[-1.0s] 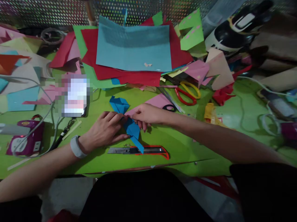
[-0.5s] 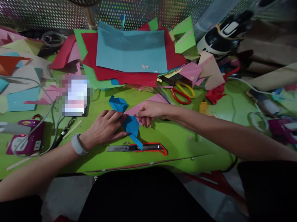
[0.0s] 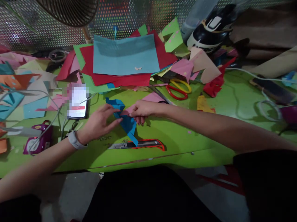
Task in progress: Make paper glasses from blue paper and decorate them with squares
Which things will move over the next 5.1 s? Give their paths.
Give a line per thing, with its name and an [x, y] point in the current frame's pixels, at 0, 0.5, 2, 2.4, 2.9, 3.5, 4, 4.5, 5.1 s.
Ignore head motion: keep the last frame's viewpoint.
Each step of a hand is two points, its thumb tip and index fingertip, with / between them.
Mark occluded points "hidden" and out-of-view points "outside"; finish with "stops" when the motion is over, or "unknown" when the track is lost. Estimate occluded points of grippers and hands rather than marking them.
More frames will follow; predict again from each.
blue paper glasses: [123, 118] [124, 119] [125, 119] [122, 117] [114, 114] [118, 123] [124, 100] [125, 103] [126, 106]
left hand: [122, 120]/[120, 112] [130, 118]/[119, 122] [123, 114]/[117, 119] [116, 116]/[109, 123] [105, 102]/[103, 104] [129, 124]/[127, 124] [97, 88]/[114, 98] [113, 101]/[116, 106] [116, 105]/[117, 109]
right hand: [127, 118]/[134, 120] [129, 117]/[132, 122] [127, 118]/[133, 122] [124, 107]/[127, 107] [120, 105]/[125, 105] [131, 105]/[134, 111] [140, 95]/[140, 97] [136, 100]/[138, 104] [136, 101]/[139, 103]

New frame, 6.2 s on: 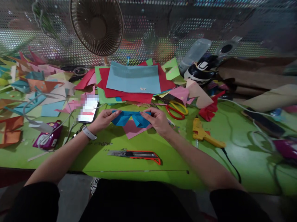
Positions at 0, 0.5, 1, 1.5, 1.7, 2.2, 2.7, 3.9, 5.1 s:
blue paper glasses: [131, 117] [131, 115] [132, 105] [126, 114] [130, 125] [135, 116] [137, 111] [128, 115] [130, 121]
left hand: [122, 112]/[122, 119] [122, 113]/[123, 115] [106, 97]/[108, 104] [126, 116]/[126, 115] [129, 128]/[131, 127] [127, 123]/[127, 107] [125, 115]/[124, 116] [118, 115]/[111, 118] [122, 113]/[122, 111]
right hand: [141, 113]/[142, 115] [140, 114]/[142, 116] [144, 117]/[140, 115] [133, 136]/[131, 126] [144, 112]/[142, 109] [147, 107]/[145, 109] [151, 104]/[148, 105] [144, 109]/[142, 105] [159, 119]/[158, 120]

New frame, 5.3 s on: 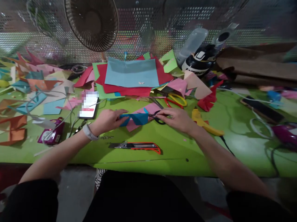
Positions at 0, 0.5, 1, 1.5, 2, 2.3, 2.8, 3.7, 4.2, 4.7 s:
blue paper glasses: [133, 118] [130, 112] [125, 104] stops
small pale yellow paper strip: hidden [166, 108] [166, 108] [166, 108] [166, 108] [166, 108] [168, 107] [163, 113] [147, 116] [138, 115]
left hand: [127, 118]/[126, 112] [120, 117]/[117, 115] [110, 107]/[110, 102] [120, 106]/[122, 101] unknown
right hand: [157, 116]/[154, 117] [177, 100]/[182, 110] [180, 104]/[180, 107] [192, 108]/[190, 110] [197, 118]/[193, 119] [178, 111]/[177, 110] [180, 111]/[175, 111] [171, 116]/[168, 116] [170, 116]/[166, 116] [166, 116]/[161, 113]

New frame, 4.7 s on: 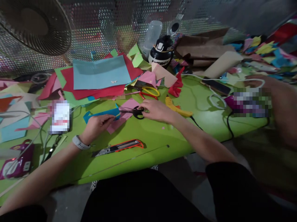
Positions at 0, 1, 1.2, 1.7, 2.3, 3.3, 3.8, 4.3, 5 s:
black-handled scissors: [134, 112] [134, 112] [134, 111] [137, 112] [133, 105] [128, 116] [132, 126] [130, 127] [130, 128]
small pale yellow paper strip: [117, 117] [110, 116] [111, 116] [113, 120] [114, 118] [113, 118] [112, 118] [113, 120] [114, 120]
left hand: [114, 119]/[116, 118] [110, 118]/[109, 118] [109, 119]/[109, 118] [108, 119]/[108, 120] [109, 119]/[110, 116] [110, 120]/[113, 122] [108, 118]/[112, 116] [110, 119]/[114, 116] [110, 120]/[114, 117]
right hand: [143, 112]/[138, 110] [151, 105]/[146, 100] [143, 115]/[139, 110] [145, 116]/[143, 113] [128, 113]/[132, 107] [123, 119]/[128, 116] [127, 130]/[136, 130] [125, 131]/[134, 131] [125, 134]/[133, 131]

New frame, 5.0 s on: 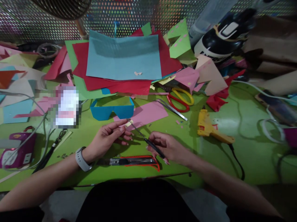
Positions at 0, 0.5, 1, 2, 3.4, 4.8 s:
left hand: [126, 128]/[130, 121] [127, 128]/[130, 120] [128, 130]/[131, 128] [126, 127]/[130, 123] [127, 130]/[131, 128] [127, 129]/[131, 130]
right hand: [143, 151]/[151, 146] [142, 152]/[152, 146] [144, 151]/[153, 147] [144, 149]/[154, 148] [145, 150]/[154, 149] [143, 157]/[152, 151]

